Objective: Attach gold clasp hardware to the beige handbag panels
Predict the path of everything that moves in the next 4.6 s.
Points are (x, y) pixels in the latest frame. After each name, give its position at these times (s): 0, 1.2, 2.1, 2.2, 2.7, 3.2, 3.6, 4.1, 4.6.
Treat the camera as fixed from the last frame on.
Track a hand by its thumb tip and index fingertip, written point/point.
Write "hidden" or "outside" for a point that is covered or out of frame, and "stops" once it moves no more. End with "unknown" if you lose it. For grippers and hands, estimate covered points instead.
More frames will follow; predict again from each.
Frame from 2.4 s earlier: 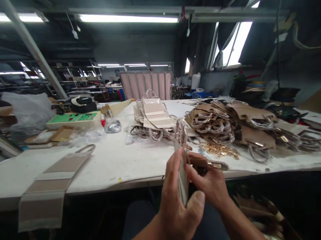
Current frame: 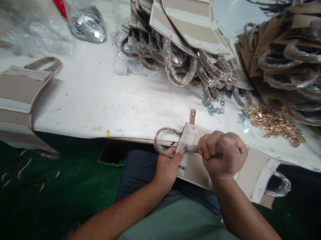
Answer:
beige handbag panel with handles: (233, 170) (229, 180) (233, 175) (230, 171) (230, 170) (225, 167) (225, 168) (223, 168) (219, 173)
small metal hand tool with dark handle: (200, 150) (198, 168) (200, 141) (201, 138) (199, 135) (193, 140) (223, 137) (259, 133) (214, 130)
left hand: (185, 150)/(184, 155) (187, 154)/(186, 156) (171, 160)/(159, 145) (171, 159)/(161, 141) (187, 144)/(191, 130) (186, 143)/(190, 128) stops
right hand: (218, 139)/(219, 156) (211, 152)/(214, 167) (199, 139)/(194, 136) (200, 138)/(195, 136) (198, 134)/(197, 137) (193, 139)/(192, 139) (194, 136)/(193, 136) (255, 133)/(250, 132) (210, 136)/(204, 134)

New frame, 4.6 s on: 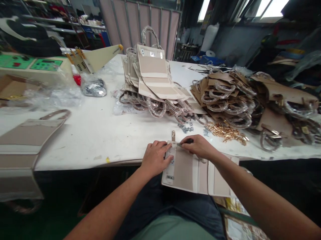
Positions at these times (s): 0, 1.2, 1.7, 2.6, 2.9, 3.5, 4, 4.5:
small metal hand tool with dark handle: (187, 141) (179, 143) (183, 138) (182, 134) (181, 135) (174, 136) stops
left hand: (171, 156)/(172, 144) (170, 145)/(169, 140) (172, 145)/(170, 148) (173, 144)/(171, 145) (173, 144)/(172, 145) (173, 145)/(171, 145) (171, 144)/(171, 146) (170, 143)/(171, 145)
right hand: (185, 145)/(182, 146) (177, 146)/(176, 146) (178, 141)/(180, 143) (174, 128)/(179, 140) (185, 121)/(189, 136) (170, 125)/(177, 136) (166, 131)/(175, 142) (174, 126)/(181, 139)

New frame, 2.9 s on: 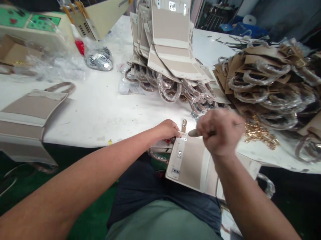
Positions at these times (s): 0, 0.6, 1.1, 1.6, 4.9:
beige handbag panel with handles: (210, 168) (207, 168) (207, 171) (208, 168) (171, 36)
beige handbag panel with handles: (25, 123) (25, 123) (25, 123) (25, 123) outside
small metal hand tool with dark handle: (198, 133) (187, 132) (187, 131) (188, 132) hidden
left hand: (182, 137)/(180, 138) (181, 138)/(179, 138) (180, 136)/(179, 139) (178, 136)/(179, 138) outside
right hand: (208, 115)/(209, 135) (184, 116)/(190, 132) (178, 124)/(187, 138) (189, 119)/(195, 136) unknown

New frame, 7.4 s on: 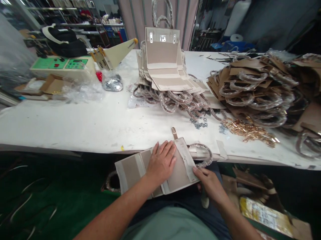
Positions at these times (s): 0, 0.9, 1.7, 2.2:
right hand: (193, 168)/(194, 179) (185, 150)/(181, 143) (183, 149)/(180, 142) (224, 132)/(226, 130)

